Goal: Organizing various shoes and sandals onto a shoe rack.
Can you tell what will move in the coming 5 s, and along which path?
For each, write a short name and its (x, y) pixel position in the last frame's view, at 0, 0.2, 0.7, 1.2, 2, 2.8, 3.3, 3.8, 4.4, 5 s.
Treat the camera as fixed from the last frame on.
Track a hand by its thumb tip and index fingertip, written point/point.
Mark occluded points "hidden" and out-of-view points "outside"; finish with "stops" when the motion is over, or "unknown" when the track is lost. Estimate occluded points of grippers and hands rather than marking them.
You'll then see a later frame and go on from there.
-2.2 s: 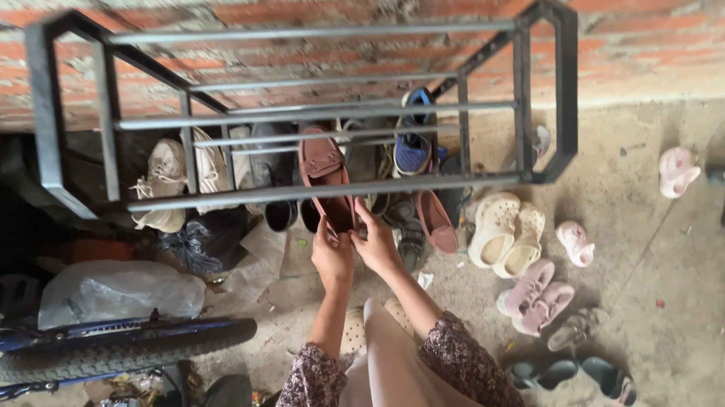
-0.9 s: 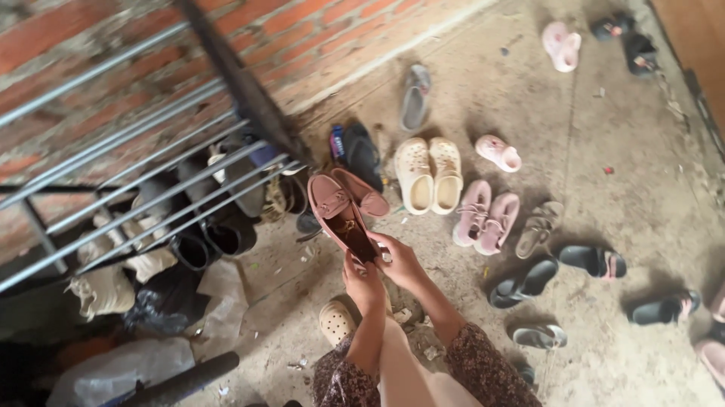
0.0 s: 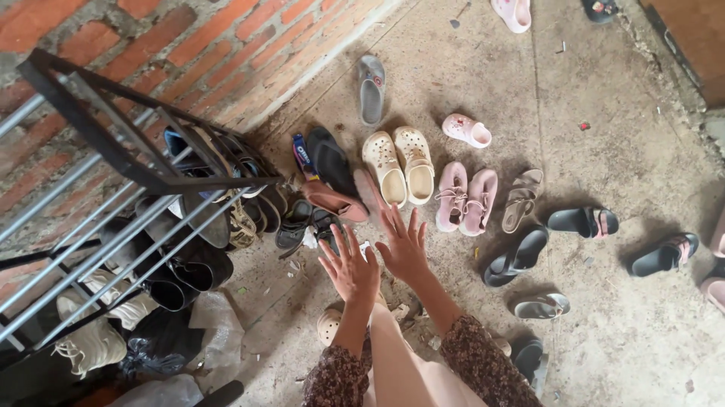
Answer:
small blue sneaker: (189, 153) (189, 153) (189, 153) (189, 153) (189, 153) (200, 151) (206, 186) (237, 219) (309, 223) (304, 294)
left hand: (368, 248)/(345, 225) (363, 245)/(336, 225) (309, 256)/(273, 246) (235, 252)/(194, 247) (189, 207)/(162, 201) (194, 186)/(177, 179) (196, 217)/(176, 211) (226, 255)/(208, 246) (297, 262)/(286, 251) (346, 246)/(326, 227)
right hand: (376, 244)/(384, 210) (364, 246)/(369, 211) (314, 256)/(298, 225) (247, 251)/(224, 227) (204, 207)/(187, 170) (196, 187)/(183, 152) (206, 210)/(195, 185) (234, 250)/(222, 226) (309, 261)/(306, 235) (354, 250)/(365, 211)

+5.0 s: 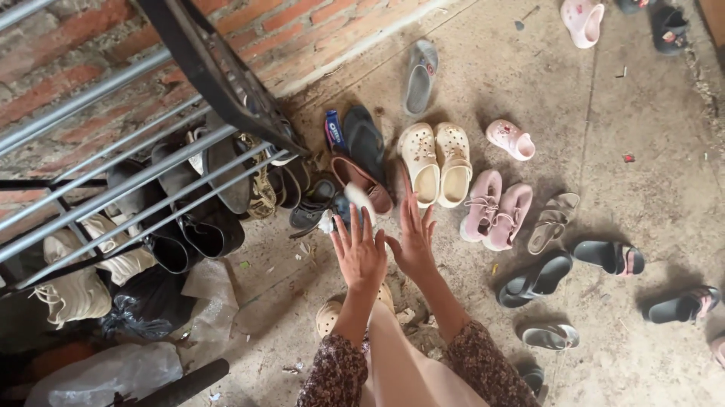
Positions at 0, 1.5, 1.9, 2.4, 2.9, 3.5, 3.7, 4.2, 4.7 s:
black lace-up shoe: (147, 217) (147, 217) (147, 217) (147, 217) (147, 217) (147, 217) (147, 217) (140, 222) (153, 242)
left hand: (382, 230)/(363, 207) (224, 291)/(184, 285) (208, 277)/(154, 271) (207, 271)/(157, 263) (207, 266)/(156, 256) (188, 254)/(162, 244) (184, 254)/(163, 245) (177, 257)/(173, 254) (186, 277)/(175, 268)
right hand: (386, 236)/(407, 197) (239, 287)/(202, 271) (213, 280)/(174, 259) (210, 272)/(172, 251) (203, 265)/(168, 240) (209, 247)/(184, 230) (206, 242)/(187, 231) (205, 252)/(196, 244) (215, 266)/(213, 259)

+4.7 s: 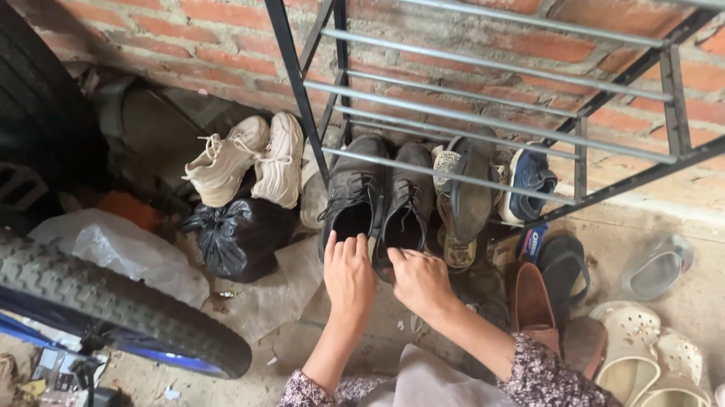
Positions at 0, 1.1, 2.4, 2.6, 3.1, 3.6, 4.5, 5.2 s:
black lace-up shoe: (353, 198) (312, 276) (306, 306) stops
black lace-up shoe: (407, 206) (371, 261) (349, 290) stops
left hand: (360, 253)/(361, 235) (341, 348)/(335, 331) (347, 358)/(329, 332) (344, 359)/(330, 325) (387, 350)/(358, 298) (431, 329)/(421, 276) (469, 305)/(474, 258) (470, 262)/(469, 214)
right hand: (389, 269)/(394, 260) (376, 350)/(376, 337) (356, 348)/(338, 322) (347, 353)/(333, 314) (373, 336)/(383, 273) (427, 326)/(461, 267) (474, 308)/(509, 257) (471, 259)/(531, 217)

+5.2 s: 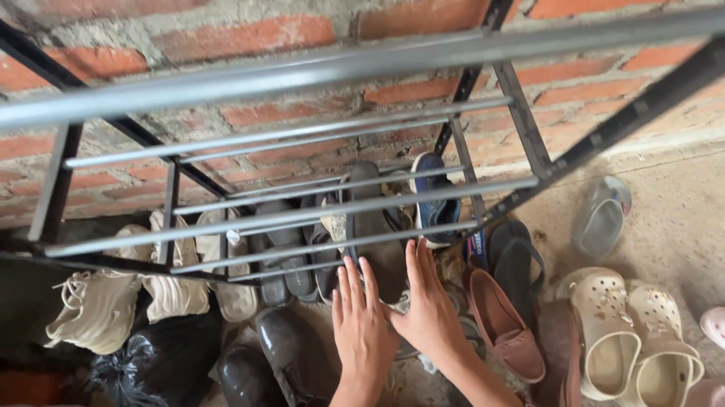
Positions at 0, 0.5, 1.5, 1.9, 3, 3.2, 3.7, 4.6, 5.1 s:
dark gray-soled flat shoe: (375, 232) (369, 232) (390, 275) (389, 341) (364, 370) (359, 356) stops
left hand: (381, 307)/(357, 260) (369, 297)/(339, 255) (414, 373)/(376, 323) outside/(376, 383) outside/(360, 382) outside/(358, 372) (393, 364)/(360, 323) (377, 284)/(346, 248) (374, 278)/(350, 241)
right hand: (380, 305)/(418, 239) (364, 292)/(410, 230) (408, 352)/(433, 286) (411, 405)/(425, 333) (390, 403)/(389, 345) (386, 395)/(386, 340) (383, 353)/(394, 301) (375, 276)/(396, 230) (370, 269)/(389, 225)

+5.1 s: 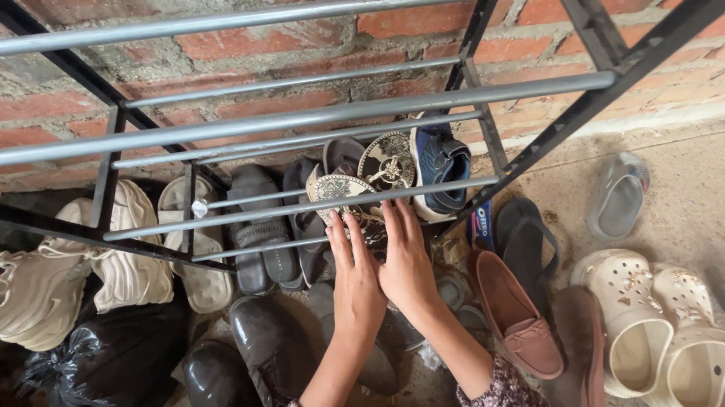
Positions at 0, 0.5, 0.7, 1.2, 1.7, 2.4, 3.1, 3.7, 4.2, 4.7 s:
pair of black-and-cream patterned sandals: (360, 203) (363, 207) (361, 207) (355, 234) (349, 287) (341, 352) stops
left hand: (370, 260)/(343, 217) (367, 260)/(347, 216) (371, 256)/(345, 216) (387, 298)/(339, 246) (394, 363)/(327, 324) outside/(314, 396) (378, 403)/(335, 345) (427, 311)/(403, 262) (440, 262)/(418, 214) (438, 225)/(436, 181)
right hand: (366, 249)/(388, 198) (365, 249)/(385, 199) (370, 248)/(387, 202) (378, 282)/(384, 230) (383, 350)/(376, 293) outside/(356, 363) (376, 379)/(367, 334) (423, 301)/(428, 254) (438, 253)/(448, 209) (461, 229)/(461, 181)

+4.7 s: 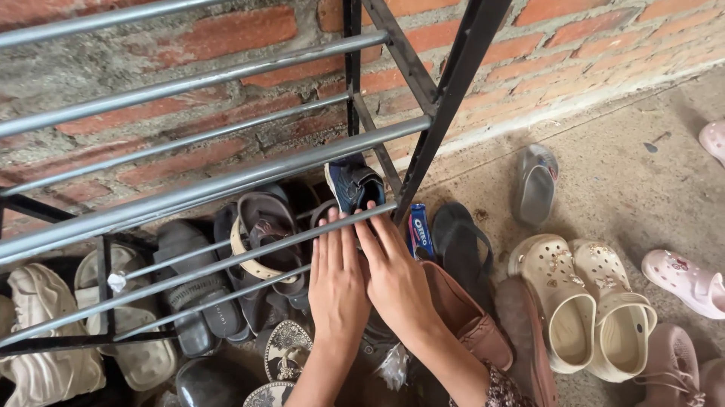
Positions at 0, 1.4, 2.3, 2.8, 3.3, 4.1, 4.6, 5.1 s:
small blue sneaker: (356, 190) (358, 282) (383, 380) (378, 386) (371, 394) stops
left hand: (354, 256)/(343, 216) (360, 364)/(367, 328) outside outside outside/(327, 374) (320, 350)/(289, 313) (288, 276)/(275, 238) (281, 270)/(269, 229)
right hand: (375, 256)/(363, 213) (403, 361)/(378, 328) outside outside/(394, 406) (366, 403)/(360, 355) (323, 338)/(319, 294) (312, 263)/(300, 233) (325, 248)/(303, 222)

